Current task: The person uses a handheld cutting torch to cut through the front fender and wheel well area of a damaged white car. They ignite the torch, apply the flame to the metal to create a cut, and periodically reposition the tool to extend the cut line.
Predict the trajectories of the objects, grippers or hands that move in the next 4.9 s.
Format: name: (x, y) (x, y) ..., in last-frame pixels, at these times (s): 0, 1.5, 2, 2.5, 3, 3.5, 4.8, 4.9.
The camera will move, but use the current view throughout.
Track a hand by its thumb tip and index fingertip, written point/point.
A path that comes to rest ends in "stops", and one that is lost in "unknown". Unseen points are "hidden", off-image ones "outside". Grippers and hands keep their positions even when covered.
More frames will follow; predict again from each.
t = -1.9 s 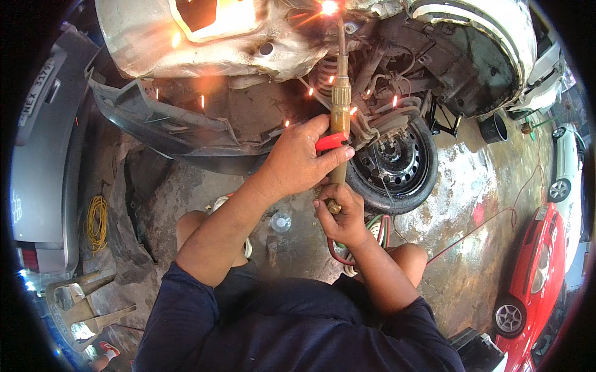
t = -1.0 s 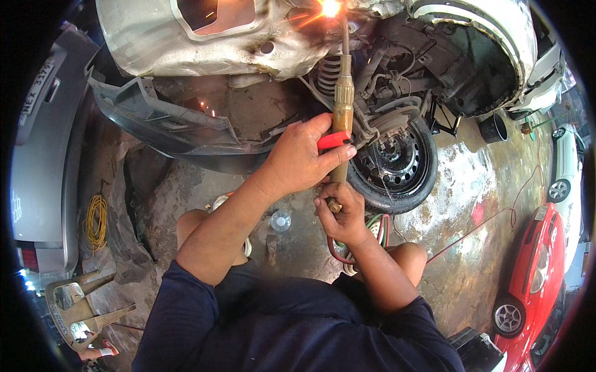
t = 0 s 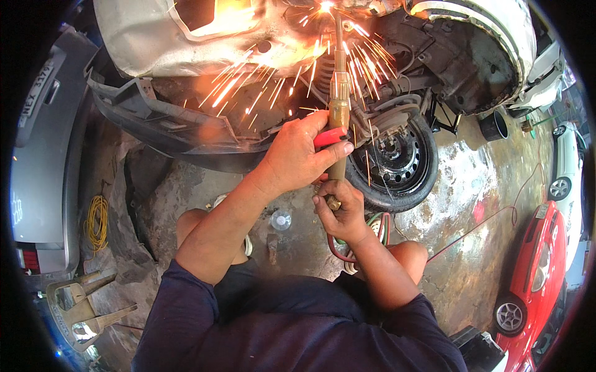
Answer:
brass cutting torch: (339, 106) (341, 114) (341, 104) (325, 97) (325, 104) (320, 97) (323, 93) (322, 90)
red lighter: (329, 138) (334, 142) (333, 140) (310, 135) (312, 139) (306, 132) (317, 130) (316, 126)
left hand: (349, 149)/(334, 133) (350, 154)/(333, 137) (353, 151)/(332, 130) (336, 145)/(323, 100) (337, 152)/(324, 112) (331, 139)/(320, 97) (334, 137)/(316, 93) (333, 132)/(315, 90)
right hand: (318, 198)/(322, 194) (313, 202)/(323, 197) (312, 208)/(322, 203) (291, 207)/(301, 202) (297, 208)/(306, 203) (295, 203)/(304, 198) (304, 191)/(313, 187) (304, 188)/(312, 182)

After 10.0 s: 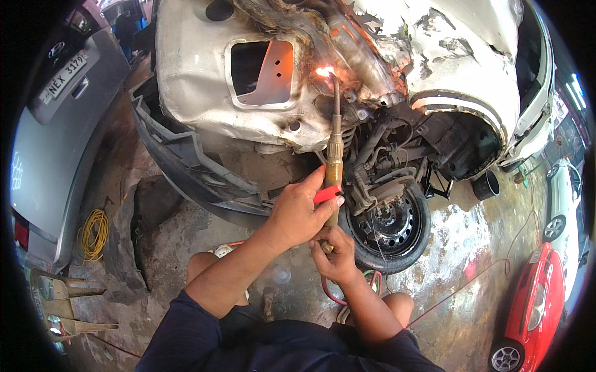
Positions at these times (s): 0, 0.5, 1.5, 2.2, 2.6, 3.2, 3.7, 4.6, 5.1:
brass cutting torch: (334, 164) (333, 164) (334, 166) (335, 165) (335, 164) (333, 165) (334, 165) (335, 165) (337, 176)

